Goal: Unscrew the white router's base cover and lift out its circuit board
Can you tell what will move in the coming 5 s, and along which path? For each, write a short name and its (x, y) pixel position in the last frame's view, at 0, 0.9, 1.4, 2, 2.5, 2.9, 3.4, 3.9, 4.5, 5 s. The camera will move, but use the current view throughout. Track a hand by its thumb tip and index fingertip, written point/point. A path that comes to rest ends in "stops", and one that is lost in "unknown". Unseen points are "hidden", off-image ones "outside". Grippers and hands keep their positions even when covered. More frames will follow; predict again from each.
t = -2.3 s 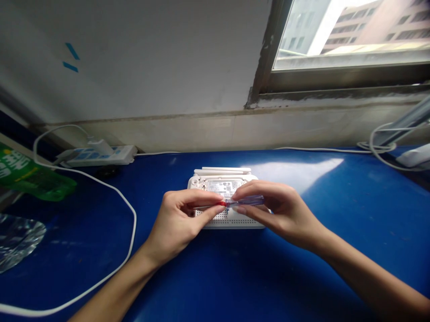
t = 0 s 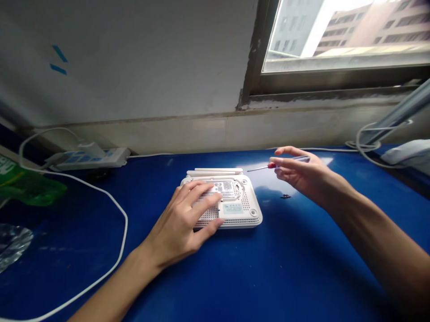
screwdriver with clear purple handle: (278, 165) (304, 165) (301, 161) (291, 154) (291, 157) (300, 151) (278, 159) (275, 159) (279, 158) (280, 158)
small black screw: (287, 196) (293, 192) (284, 186) (255, 176) (253, 177) (268, 170) (249, 176) stops
left hand: (218, 216)/(222, 197) (248, 221)/(244, 185) (241, 223)/(238, 185) (237, 224)/(237, 187) (254, 192)/(249, 177) (247, 183)/(249, 184) (228, 183)/(232, 180) (222, 191)/(228, 182) (222, 193)/(228, 182) (250, 183)/(250, 179)
right hand: (273, 160)/(277, 153) (296, 174)/(296, 167) (289, 169)/(294, 160) (275, 159)/(285, 152) (271, 161)/(282, 153) (281, 155)/(290, 150) (263, 164)/(270, 159) (262, 162)/(270, 158) (264, 162)/(273, 156) (266, 159)/(275, 156)

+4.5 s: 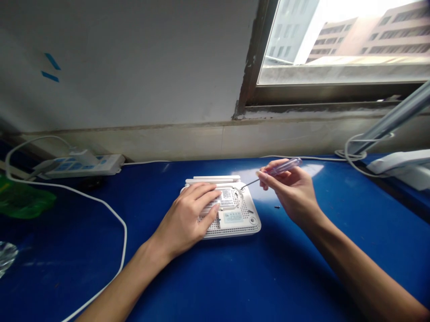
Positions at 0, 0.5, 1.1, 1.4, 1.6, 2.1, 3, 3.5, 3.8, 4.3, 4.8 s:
screwdriver with clear purple handle: (272, 173) (274, 174) (275, 173) (271, 173) (270, 175) (273, 174) (264, 180) (265, 181) (264, 182) (265, 181) (273, 175)
small black screw: (241, 189) (241, 191) hidden hidden hidden hidden (236, 198) (236, 198) (236, 201) (235, 204) (244, 190)
left hand: (218, 206)/(224, 195) (245, 196)/(245, 192) (236, 192)/(239, 193) (233, 191)/(235, 192) (233, 189)/(234, 193) (234, 191)/(234, 176) (241, 204)/(244, 183) (239, 204)/(246, 182) (239, 205)/(247, 182) (244, 212)/(245, 178) (235, 219)/(235, 183)
right hand: (259, 176)/(267, 170) (260, 176)/(269, 171) (265, 174)/(271, 169) (265, 172)/(268, 169) (269, 167)/(267, 171) (269, 171)/(269, 170) (257, 181)/(257, 170) (257, 182)/(257, 172) (255, 184)/(255, 175) (258, 181)/(258, 169) (260, 174)/(265, 164)

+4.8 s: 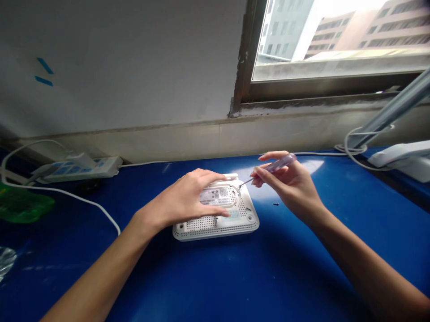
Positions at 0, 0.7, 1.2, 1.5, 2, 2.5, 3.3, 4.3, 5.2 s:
screwdriver with clear purple handle: (268, 170) (238, 169) (244, 183) (249, 184) (248, 184) (248, 186) (249, 192) stops
white router: (216, 208) (216, 208) (218, 218) (217, 221) stops
small black screw: (240, 187) (239, 188) (240, 200) (241, 203) (241, 203) (241, 204) hidden hidden hidden
left hand: (231, 216)/(232, 180) (225, 241)/(231, 187) (222, 259)/(229, 201) (218, 262)/(227, 203) (219, 261)/(226, 205) (221, 262)/(227, 205) stops
right hand: (255, 170)/(260, 160) (229, 177)/(225, 153) (243, 180)/(234, 166) (252, 178)/(240, 163) (253, 178)/(238, 161) (251, 181)/(234, 166) (248, 184)/(241, 175) stops

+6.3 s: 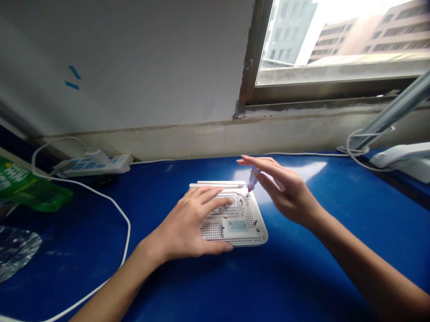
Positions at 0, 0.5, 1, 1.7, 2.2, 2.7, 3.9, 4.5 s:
screwdriver with clear purple handle: (253, 181) (252, 181) (253, 181) (251, 182) (254, 182) (249, 193) hidden (250, 178)
right hand: (256, 175)/(241, 159) (256, 177)/(240, 160) (254, 178)/(240, 162) (252, 183)/(240, 165) (253, 186)/(246, 176) (258, 190)/(261, 193) (248, 187)/(252, 193) (243, 186)/(245, 177)

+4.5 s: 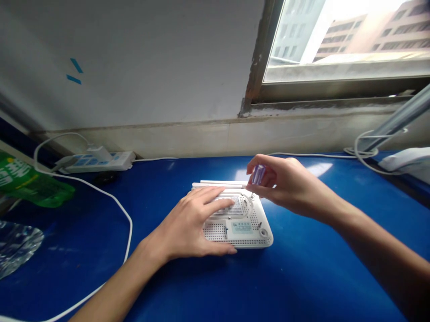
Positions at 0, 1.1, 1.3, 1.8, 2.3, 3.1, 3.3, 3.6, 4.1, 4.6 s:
screwdriver with clear purple handle: (256, 179) (284, 180) (280, 186) (277, 189) (279, 189) (282, 189) (281, 189) (279, 189) (273, 192) (276, 192)
left hand: (233, 254)/(234, 201) (232, 245)/(233, 199) (232, 244)/(233, 199) (232, 243)/(233, 199) (231, 243)/(233, 199) (229, 239)/(231, 196) (229, 239)/(231, 196) (229, 238)/(231, 196) (229, 238)/(231, 196) (234, 240)/(244, 210)
right hand: (248, 187)/(250, 178) (270, 181)/(277, 164) (268, 185)/(271, 168) (264, 192)/(265, 174) (266, 192)/(268, 173) (270, 191)/(270, 173) (269, 190)/(269, 173) (267, 191)/(267, 174) (262, 195)/(261, 180) (261, 194)/(271, 184)

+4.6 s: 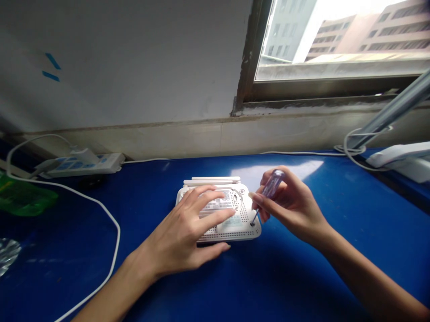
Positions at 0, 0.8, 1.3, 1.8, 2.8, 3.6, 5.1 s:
screwdriver with clear purple handle: (267, 194) (274, 192) (260, 208) (265, 206) (265, 213) (263, 214) (268, 211)
left hand: (225, 243)/(236, 212) (239, 262)/(247, 223) (223, 242)/(223, 197) stops
right hand: (252, 197)/(263, 186) (258, 195)/(272, 185) (250, 215)/(251, 190) (259, 209)/(256, 192) (264, 210)/(253, 196) (261, 214)/(254, 200) (263, 213)/(257, 196)

